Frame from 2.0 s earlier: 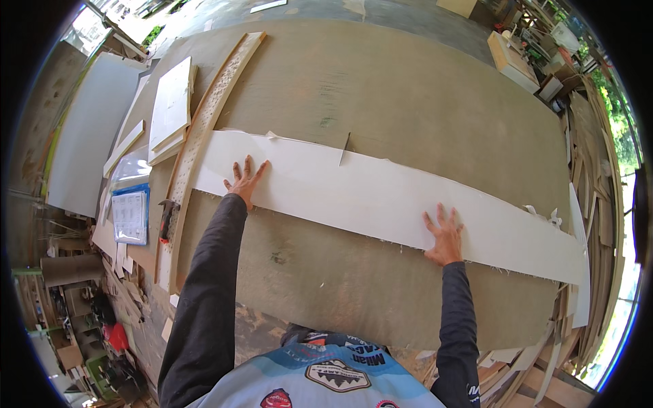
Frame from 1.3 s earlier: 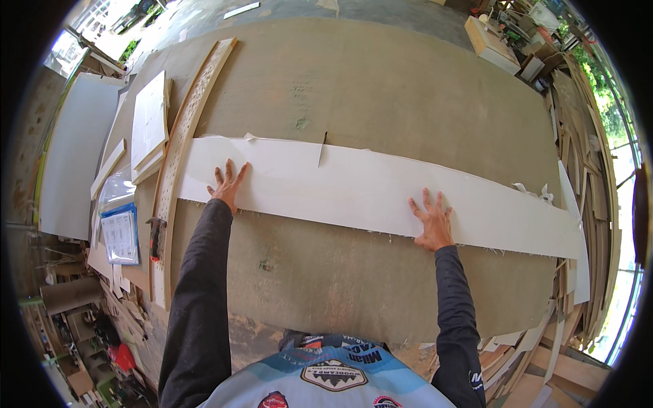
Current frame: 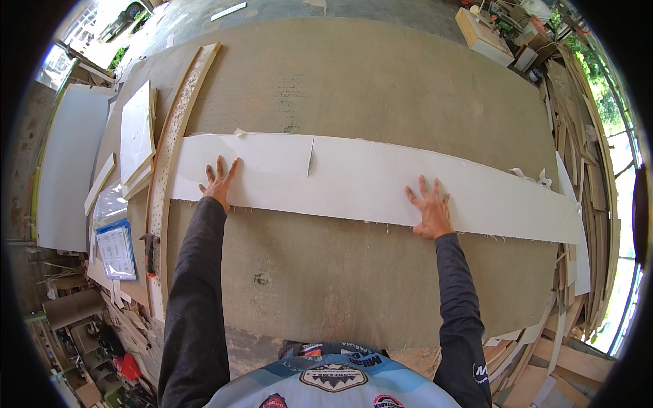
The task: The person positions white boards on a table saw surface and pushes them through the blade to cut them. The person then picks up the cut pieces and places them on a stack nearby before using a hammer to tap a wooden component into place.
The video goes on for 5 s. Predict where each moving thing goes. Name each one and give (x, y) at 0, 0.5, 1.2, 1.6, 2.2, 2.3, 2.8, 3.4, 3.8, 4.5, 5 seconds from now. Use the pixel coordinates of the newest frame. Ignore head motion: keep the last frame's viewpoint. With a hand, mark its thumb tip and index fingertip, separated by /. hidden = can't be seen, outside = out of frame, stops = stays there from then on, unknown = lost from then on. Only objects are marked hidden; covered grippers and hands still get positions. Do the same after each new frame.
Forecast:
long white board: (437, 187) (435, 180) (435, 171) (435, 167) (436, 164) (437, 163) (456, 149) (465, 153) (468, 154) (510, 170) (510, 170)
short white board: (239, 171) (240, 164) (243, 155) (244, 149) (246, 141) (245, 142) (247, 133) (256, 101) (266, 100) stops

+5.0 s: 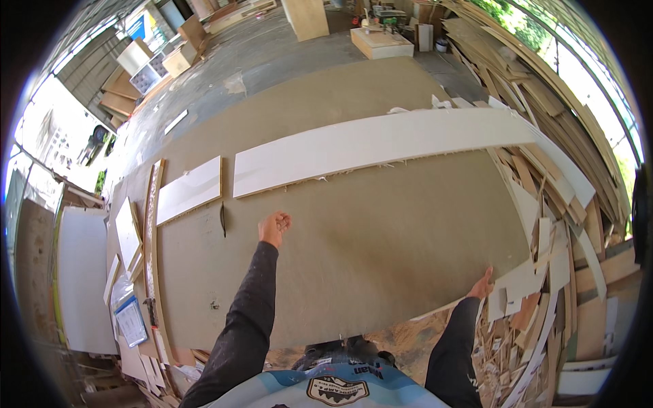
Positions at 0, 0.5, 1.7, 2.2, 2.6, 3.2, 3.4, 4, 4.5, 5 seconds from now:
long white board: (377, 140) (367, 148) (434, 221) (465, 248) (474, 321) (430, 387) (439, 407) outside outside outside
left hand: (276, 216)/(281, 214) (250, 174)/(237, 174) (358, 328)/(359, 327) (384, 366)/(385, 369) (409, 308)/(412, 321) (442, 300)/(451, 306) (470, 345)/(473, 349) outside outside outside
right hand: (489, 266)/(486, 277) (493, 269)/(487, 284) (457, 273)/(459, 281) (465, 344)/(475, 349) outside outside outside outside unknown

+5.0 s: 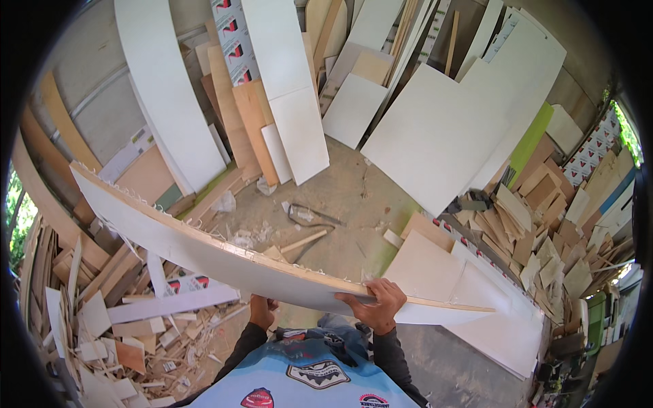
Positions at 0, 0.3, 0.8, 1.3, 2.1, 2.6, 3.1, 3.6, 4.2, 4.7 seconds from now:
long white board: (250, 273) (283, 185) (274, 150) (226, 82) (312, 36) (298, 53) (288, 70) (277, 85) (271, 80) hidden
left hand: (260, 286)/(266, 292) (225, 284)/(220, 291) (221, 158)/(220, 155) (242, 104)/(236, 107) (309, 60)/(303, 67) (300, 65)/(286, 77) (272, 121)/(269, 126) (359, 237)/(365, 245) (350, 237)/(348, 238) (315, 265)/(313, 267)
right hand: (338, 296)/(365, 291) (351, 214)/(374, 210) (328, 145)/(341, 140) (322, 99)/(330, 107) (331, 70)/(324, 75) (322, 83)/(317, 85) (307, 87)/(305, 91) (298, 93)/(299, 91) (290, 110)/(292, 115) (271, 219)/(273, 219)

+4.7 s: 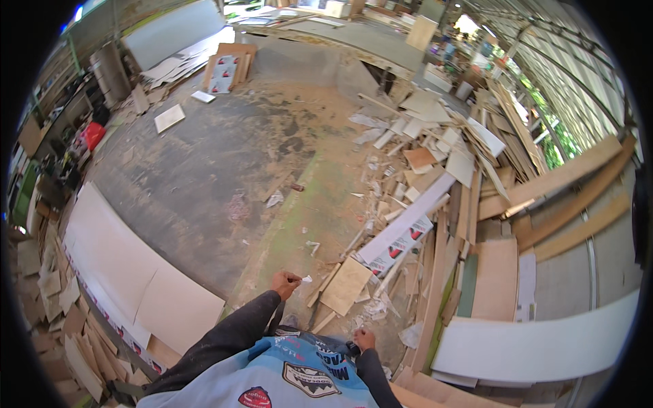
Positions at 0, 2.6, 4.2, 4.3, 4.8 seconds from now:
left hand: (297, 283)/(297, 282) (244, 98)/(242, 100) (278, 23)/(272, 27) (279, 22)/(274, 27) (277, 15)/(278, 17)
right hand: (357, 331)/(355, 333) (296, 49)/(294, 52) (291, 24)/(298, 25) (290, 24)/(297, 26) (289, 14)/(289, 17)

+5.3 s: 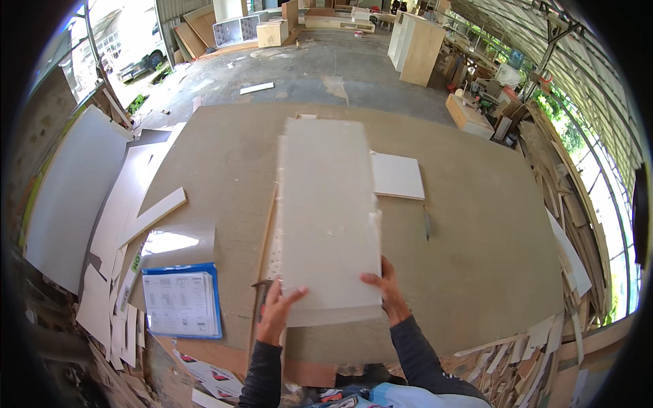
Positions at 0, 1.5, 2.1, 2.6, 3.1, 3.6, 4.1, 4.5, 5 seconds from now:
short white board: (396, 175) (396, 175) (396, 175) (362, 173) (386, 166) (520, 249) (530, 303) (528, 315) (528, 315)
stack of white boards: (329, 219) (509, 324) stops
long wooden saw fence: (271, 255) (271, 255) (271, 255) (271, 255) (271, 255) (271, 255) (271, 255) (283, 241) (278, 249)
left hand: (302, 290)/(297, 277) (287, 360)/(280, 355) (347, 289)/(333, 283) (354, 289)/(333, 284) (350, 288)/(329, 285) (345, 285)/(325, 282) (336, 290)/(323, 284) (288, 347)/(256, 332) (293, 351)/(263, 330)
right hand: (362, 277)/(365, 257) (477, 357)/(473, 358) (428, 310)/(435, 314) (411, 183)/(415, 184) (424, 169)/(421, 170) (525, 303)/(523, 297) (514, 331)/(503, 331) (403, 340)/(403, 343) (268, 292)/(282, 286)

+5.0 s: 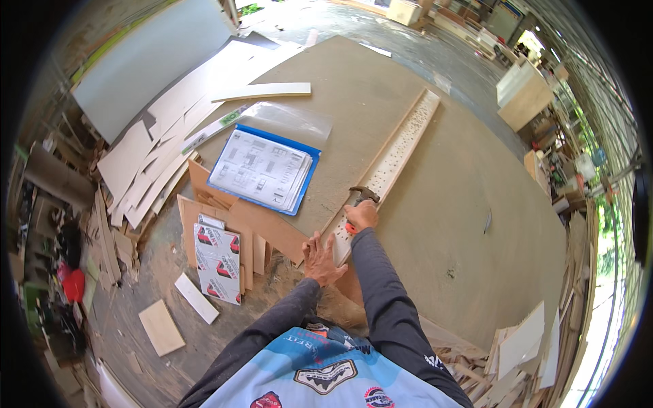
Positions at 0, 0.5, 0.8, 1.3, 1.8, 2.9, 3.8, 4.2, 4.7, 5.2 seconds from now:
long wooden saw fence: (386, 171) (384, 175) (384, 173) (374, 185) (373, 190) (370, 180) (373, 178) (365, 174) (362, 191) (366, 188)
red and black hammer: (358, 206) (391, 300) (381, 296) (344, 311) (382, 281) (366, 250) (366, 255) (373, 239) (356, 227) (361, 227)
left hand: (344, 267)/(329, 234) (344, 267)/(331, 236) (340, 264)/(328, 233) (341, 265)/(337, 250) (342, 272)/(348, 246) (334, 265)/(334, 239) (327, 259)/(326, 230) (313, 262)/(320, 232) (286, 291)/(296, 259) (280, 290)/(291, 260)
right hand: (347, 205)/(360, 207) (381, 297)/(387, 303) (363, 298)/(366, 304) (329, 318)/(345, 297) (382, 276)/(375, 276) (366, 243)/(359, 245) (361, 243)/(353, 245) (375, 231)/(367, 233) (362, 222)/(353, 225) (357, 219)/(348, 222)

